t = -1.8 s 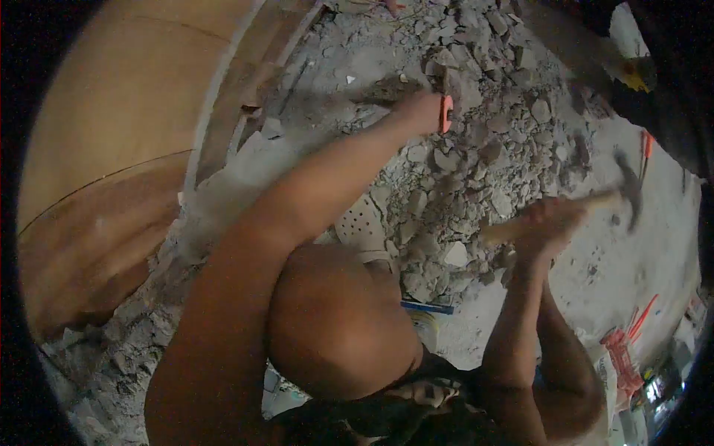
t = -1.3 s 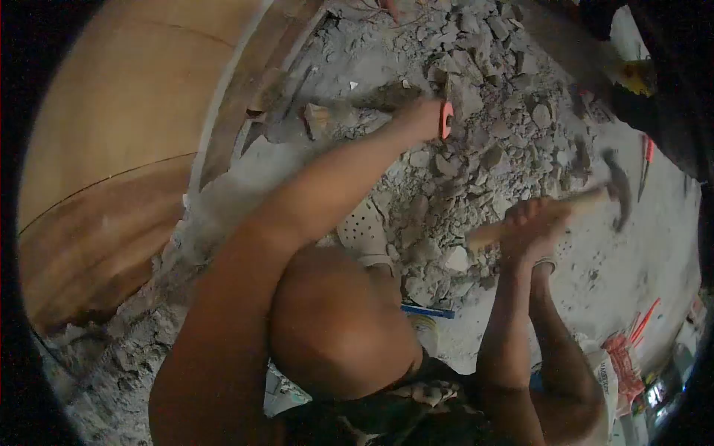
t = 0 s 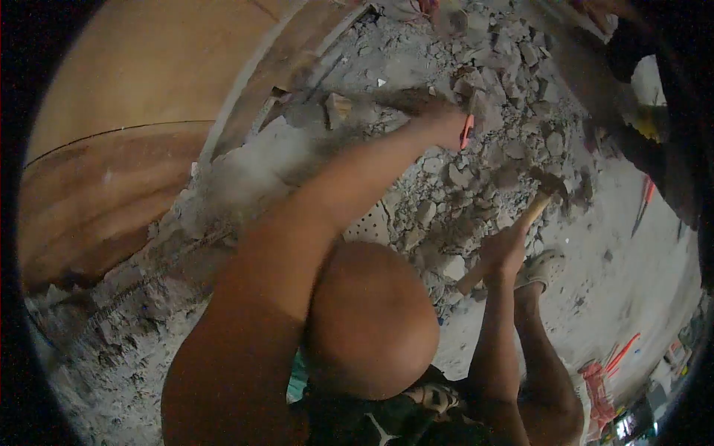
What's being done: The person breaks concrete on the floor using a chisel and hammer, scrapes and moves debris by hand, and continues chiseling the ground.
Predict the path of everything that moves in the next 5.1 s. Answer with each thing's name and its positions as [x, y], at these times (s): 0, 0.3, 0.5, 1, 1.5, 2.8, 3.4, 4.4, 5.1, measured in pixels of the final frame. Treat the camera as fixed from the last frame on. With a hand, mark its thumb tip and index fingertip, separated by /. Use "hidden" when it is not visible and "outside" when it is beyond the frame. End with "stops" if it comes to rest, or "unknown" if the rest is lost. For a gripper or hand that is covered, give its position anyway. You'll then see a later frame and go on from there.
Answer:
claw hammer with wooden handle: [522, 225] [506, 219] [496, 219] [496, 222] [496, 238] [503, 242] [504, 239] [512, 233] [515, 237]
steel chisel with orange hand guard: [443, 123] [443, 129] [444, 133] [447, 127] [431, 195] [440, 204] [430, 180] [386, 125] [419, 169]
left hand: [462, 144]/[465, 122] [477, 152]/[466, 119] [478, 138]/[471, 104] [480, 135]/[478, 102] [447, 227]/[454, 202] [452, 222]/[459, 210] [439, 214]/[453, 203] [401, 133]/[402, 120] [430, 199]/[434, 188]
right hand: [525, 225]/[503, 233] [510, 219]/[489, 231] [497, 219]/[479, 233] [502, 225]/[481, 241] [500, 234]/[483, 244] [506, 234]/[488, 251] [507, 235]/[489, 246] [513, 227]/[497, 242] [508, 230]/[501, 239]

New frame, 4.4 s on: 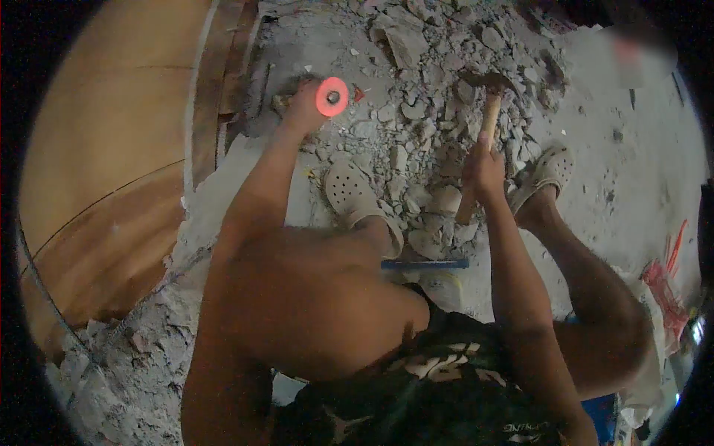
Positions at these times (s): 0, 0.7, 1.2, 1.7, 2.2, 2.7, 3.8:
claw hammer with wooden handle: [485, 138] [487, 139] [455, 118] [368, 112] [375, 115] [371, 117] [378, 116]
steel chisel with orange hand guard: [318, 98] [355, 117] [298, 90] [297, 78] [288, 80] [295, 73] [302, 70]
left hand: [334, 97]/[330, 87] [377, 138]/[377, 127] [324, 91]/[313, 74] [322, 78]/[311, 57] [310, 73]/[298, 55] [319, 67]/[306, 49] [324, 62]/[319, 49]
right hand: [482, 132]/[475, 155] [475, 135]/[475, 149] [434, 136]/[439, 142] [357, 138]/[364, 139] [362, 143]/[370, 142] [363, 144]/[371, 141] [364, 138]/[372, 141]

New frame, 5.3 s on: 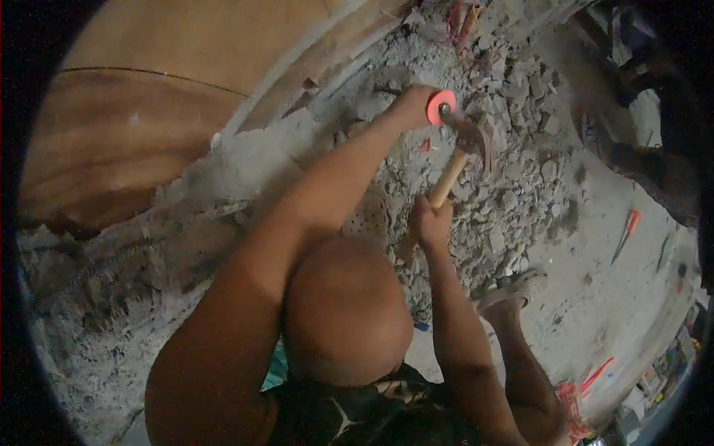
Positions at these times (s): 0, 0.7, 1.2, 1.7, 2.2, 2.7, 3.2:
claw hammer with wooden handle: [445, 183] [455, 190] [450, 176] [446, 176] [443, 168] [449, 168] [491, 195]
steel chisel with orange hand guard: [422, 104] [424, 100] [422, 98] [414, 93] [414, 92] [418, 92] [410, 125]
left hand: [444, 113]/[446, 98] [448, 109]/[449, 97] [447, 113]/[445, 100] [436, 103]/[436, 87] [439, 102]/[439, 86] [444, 102]/[445, 89] [431, 137]/[435, 127]
right hand: [425, 193]/[426, 197] [434, 202]/[435, 208] [433, 188]/[433, 189] [420, 188]/[423, 190] [417, 186]/[421, 188] [429, 184]/[433, 185] [465, 210]/[465, 214]

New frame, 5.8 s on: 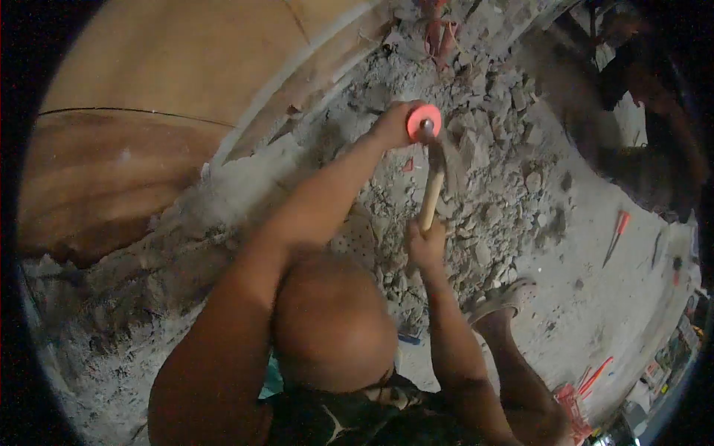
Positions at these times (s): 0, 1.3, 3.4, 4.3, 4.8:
claw hammer with wooden handle: [431, 201] [437, 201] [585, 280] [450, 219] [467, 216]
steel chisel with orange hand guard: [406, 119] [411, 124] [413, 126] [412, 132] [412, 134]
left hand: [429, 131]/[429, 106] [432, 137]/[432, 115] [430, 139]/[432, 118] [432, 146]/[437, 125] [432, 149]/[434, 132]
right hand: [416, 220]/[419, 218] [416, 220]/[420, 224] [584, 259]/[578, 251] [427, 228]/[425, 236] [446, 220]/[444, 231]

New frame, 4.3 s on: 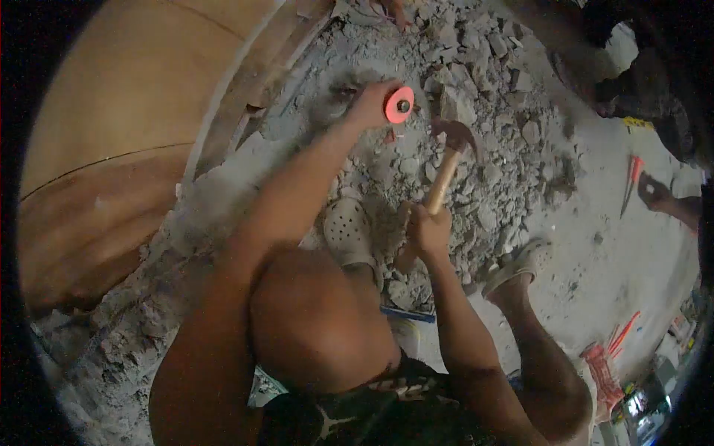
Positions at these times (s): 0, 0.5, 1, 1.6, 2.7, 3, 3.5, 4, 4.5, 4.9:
claw hammer with wooden handle: [440, 187] [454, 182] [481, 156] [463, 198] [523, 199] [427, 176] [431, 168] [449, 174] [550, 218] [456, 196]
steel chisel with orange hand guard: [379, 100] [382, 103] [383, 103] [393, 129] [365, 102] [368, 97] [370, 92] [373, 90] [373, 92] [360, 117]
left hand: [405, 111]/[405, 88] [407, 114]/[406, 96] [357, 108]/[351, 83] [402, 137]/[411, 111] [395, 112]/[392, 92] [395, 103]/[392, 80] [396, 100]/[391, 79] [396, 102]/[396, 78] [398, 98]/[393, 79] [386, 122]/[381, 108]
right hand: [415, 201]/[415, 210] [430, 190]/[431, 203] [467, 187]/[448, 199] [461, 202]/[449, 217] [501, 208]/[471, 200] [419, 187]/[408, 195] [424, 177]/[410, 189] [418, 189]/[409, 192] [537, 216]/[507, 180] [454, 203]/[440, 220]

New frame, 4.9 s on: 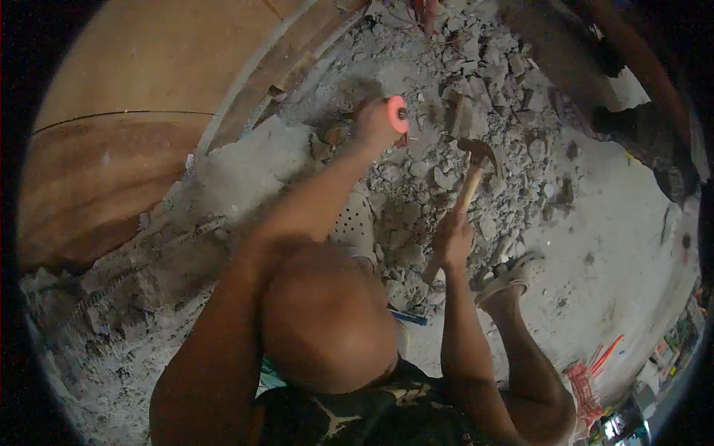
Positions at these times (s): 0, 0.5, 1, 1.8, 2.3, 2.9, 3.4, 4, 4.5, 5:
claw hammer with wooden handle: [464, 201] [479, 203] [407, 184] [526, 207] [484, 158] [513, 202] [437, 197] [442, 203] [548, 202] [465, 170]
steel chisel with orange hand guard: [380, 115] [390, 121] [364, 105] [368, 92] [370, 88] [383, 114] [382, 109] [373, 118] [404, 109] [398, 90]
left hand: [404, 122]/[402, 108] [418, 132]/[415, 114] [395, 119]/[387, 98] [393, 92]/[383, 74] [395, 84]/[384, 68] [409, 118]/[401, 99] [411, 120]/[407, 97] [397, 125]/[394, 113] [435, 123]/[432, 102] [423, 100]/[418, 78]
right hand: [462, 207]/[446, 222] [481, 207]/[462, 221] [403, 208]/[405, 211] [501, 249]/[475, 205] [428, 185]/[452, 185] [501, 220]/[478, 211] [439, 201]/[421, 218] [439, 213]/[424, 230] [539, 217]/[512, 210] [444, 185]/[435, 195]

